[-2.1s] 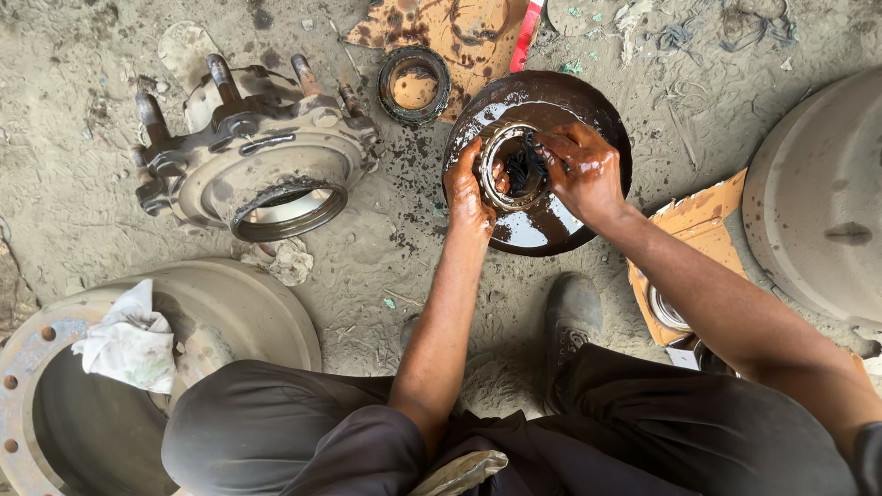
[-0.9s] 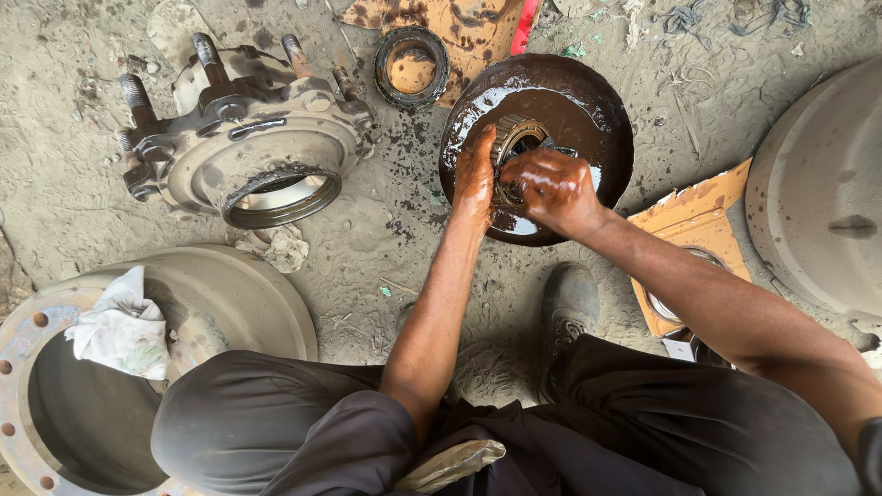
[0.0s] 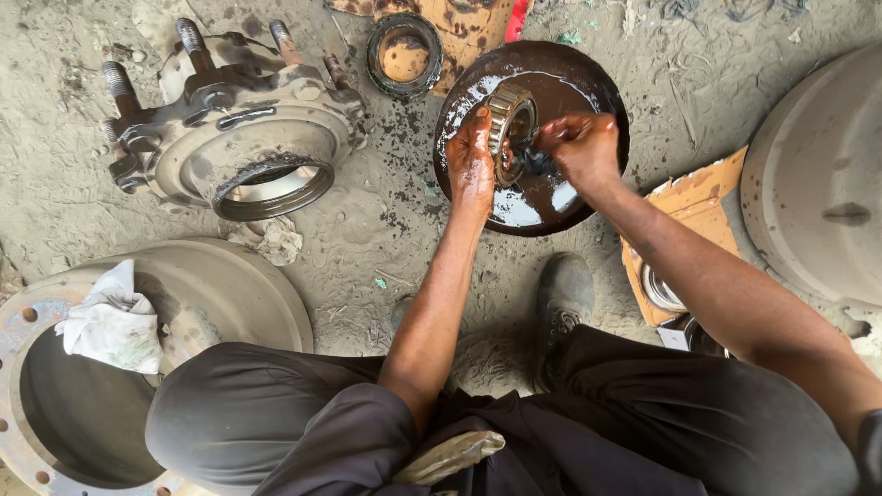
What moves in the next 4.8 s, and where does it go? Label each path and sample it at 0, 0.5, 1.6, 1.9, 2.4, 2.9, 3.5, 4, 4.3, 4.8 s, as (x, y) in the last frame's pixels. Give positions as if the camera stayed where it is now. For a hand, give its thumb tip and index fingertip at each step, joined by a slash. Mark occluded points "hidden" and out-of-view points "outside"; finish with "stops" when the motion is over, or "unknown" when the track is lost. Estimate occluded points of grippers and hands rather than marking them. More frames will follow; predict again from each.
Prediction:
tapered roller bearing: (509, 132) (507, 134) (483, 143) (475, 146) (486, 151) (503, 155) (523, 161) (515, 171) (537, 169) (541, 174)
dark oily rag: (537, 158) (530, 160) (534, 170) (517, 163) (556, 157) (520, 206) (554, 146) (526, 155) (566, 181) (566, 165)
left hand: (483, 113)/(498, 126) (486, 116)/(498, 130) (461, 124)/(477, 132) (457, 124)/(472, 131) (450, 122)/(478, 122) (543, 150)/(570, 164) (478, 139)/(508, 166) (483, 123)/(508, 127) (476, 127)/(524, 133) (548, 136)/(528, 133)
right hand: (545, 135)/(545, 134) (535, 168)/(528, 152) (544, 128)/(545, 115) (524, 188)/(502, 161) (544, 126)/(556, 112) (366, 212)/(367, 183) (556, 105)/(547, 109) (515, 156)/(521, 141) (576, 115)/(582, 124) (552, 134)/(561, 121)

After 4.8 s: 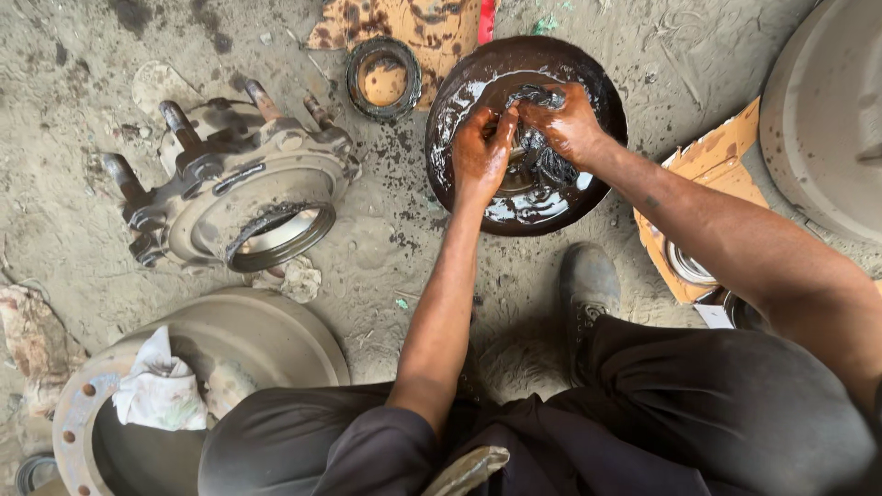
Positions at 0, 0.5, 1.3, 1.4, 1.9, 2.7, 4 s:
tapered roller bearing: (520, 154) (509, 141) (478, 163) (482, 163) (473, 161) (495, 164) (501, 176)
dark oily rag: (544, 141) (548, 164) (519, 170) (520, 172) (520, 170) (521, 149) hidden
left hand: (514, 115)/(499, 116) (457, 126)/(480, 127) (443, 137)/(476, 133) (448, 134)/(478, 130) (452, 133)/(478, 132) (455, 132)/(486, 131) (451, 141)/(475, 131)
right hand: (523, 112)/(532, 97) (550, 100)/(523, 111) (523, 141)/(513, 129) (518, 142)/(510, 131) (550, 133)/(531, 123) (518, 129)/(512, 110) (514, 159)/(489, 122)

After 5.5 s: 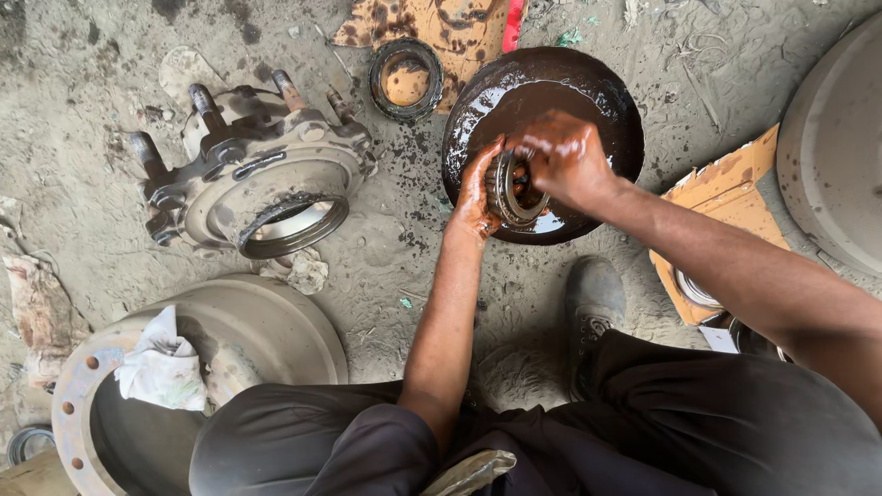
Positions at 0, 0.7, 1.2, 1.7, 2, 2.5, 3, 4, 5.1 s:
tapered roller bearing: (517, 186) (518, 184) (521, 177) (510, 161) (505, 157) (503, 157) (497, 163) (514, 81) outside
dark oily rag: hidden hidden hidden (548, 189) (545, 180) (537, 181) (533, 188) (533, 186) (508, 171)
left hand: (493, 141)/(518, 146) (494, 144)/(519, 150) (494, 140)/(515, 143) (484, 138)/(499, 138) (480, 133)/(491, 136) (516, 145)/(490, 106) (511, 143)/(483, 117) (500, 148)/(489, 151) (487, 157)/(484, 158)
right hand: (534, 152)/(517, 149) (534, 146)/(510, 151) (534, 133)/(528, 127) (551, 169)/(548, 165) (544, 188)/(539, 172) (532, 206)/(531, 208) (537, 167)/(535, 168) (511, 76)/(504, 61) outside

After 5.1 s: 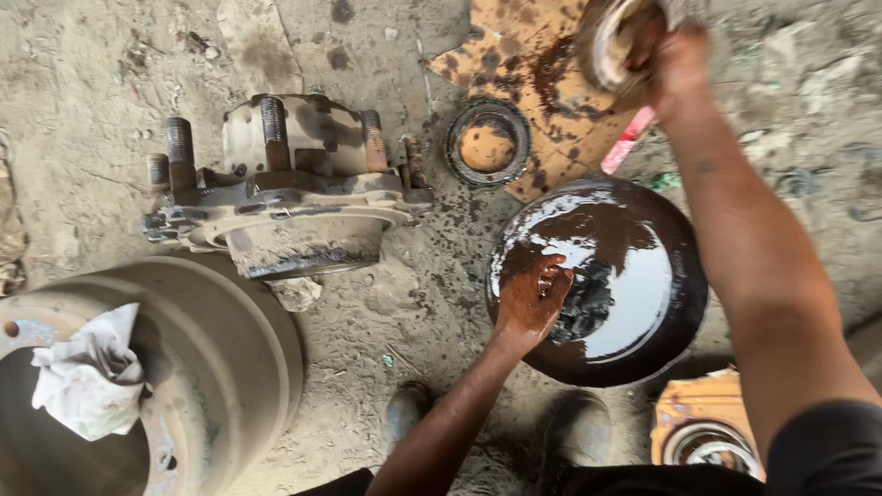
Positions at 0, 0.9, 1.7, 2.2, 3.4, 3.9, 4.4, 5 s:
tapered roller bearing: (627, 41) (598, 56) outside outside (660, 11) (619, 22) (577, 105) (603, 41)
dark oily rag: (584, 300) (582, 294) (583, 307) (579, 305) (591, 306) (586, 312) (584, 321) (578, 318)
left hand: (571, 277)/(563, 263) (555, 296)/(555, 298) (565, 301)/(561, 302) (564, 305)/(560, 308) (560, 308)/(560, 298) (556, 316)/(556, 317) (550, 318)/(547, 316) (549, 317)/(551, 305)
right hand: (657, 30)/(659, 24) (617, 46)/(618, 35) outside/(647, 0) (614, 16)/outside (655, 3)/(659, 3) (654, 10)/(645, 10) (582, 75)/(586, 68) (610, 52)/(608, 47)

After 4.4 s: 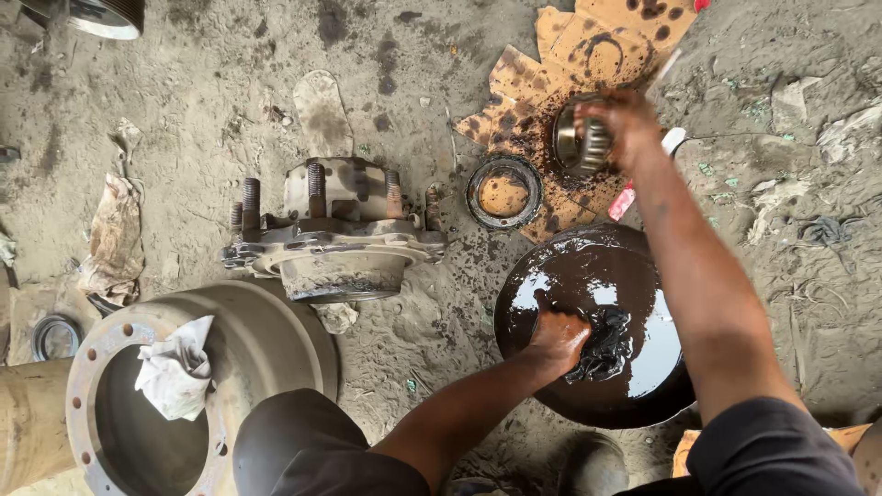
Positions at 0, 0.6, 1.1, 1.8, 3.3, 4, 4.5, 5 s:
tapered roller bearing: (584, 135) (606, 77) (589, 66) (567, 129) (578, 127) (567, 114) (562, 98) (565, 85)
right hand: (586, 108)/(592, 101) (612, 86)/(612, 81) (625, 74)/(624, 59) (560, 123)/(591, 126) (576, 126)/(578, 121) (574, 105)/(591, 103) (566, 92)/(576, 83) (548, 92)/(561, 81)

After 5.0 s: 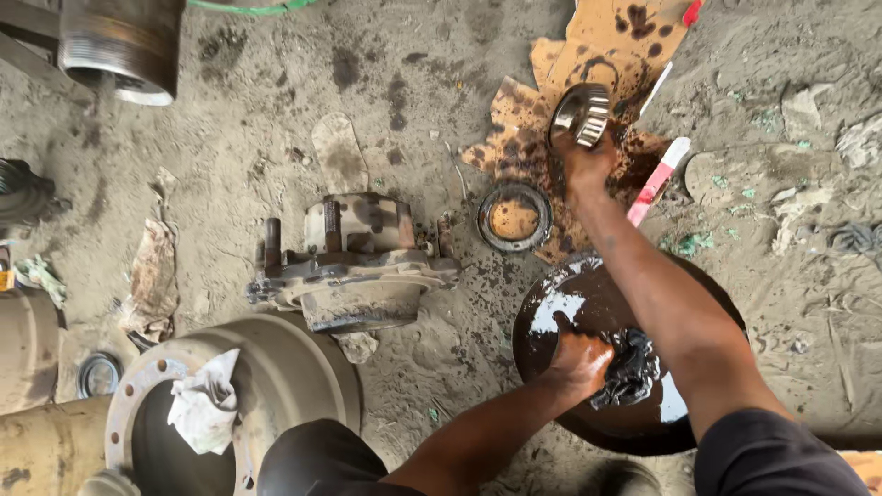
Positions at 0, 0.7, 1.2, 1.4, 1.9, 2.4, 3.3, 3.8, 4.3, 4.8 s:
tapered roller bearing: (582, 118) (590, 149) (595, 101) (573, 152) (536, 132) (535, 124) (548, 100) (546, 109) stops
dark oily rag: (627, 368) (628, 367) (624, 366) (625, 358) (624, 356) (620, 351) (620, 353) (624, 354) (634, 345) (667, 332)
left hand: (588, 369)/(589, 363) (606, 376)/(604, 371) (607, 354)/(602, 343) (599, 368)/(585, 355) (590, 361)/(587, 350) (593, 364)/(585, 349) (592, 364)/(587, 356) (593, 363)/(591, 349) (608, 338)/(606, 338) (634, 323)/(635, 325)
right hand: (565, 125)/(578, 114) (603, 121)/(607, 114) (598, 99)/(612, 100) (581, 140)/(584, 143) (514, 164)/(515, 130) (519, 165)/(515, 136) (565, 93)/(564, 79) (544, 124)/(542, 137) (545, 172)/(551, 164) (544, 186)/(546, 154)

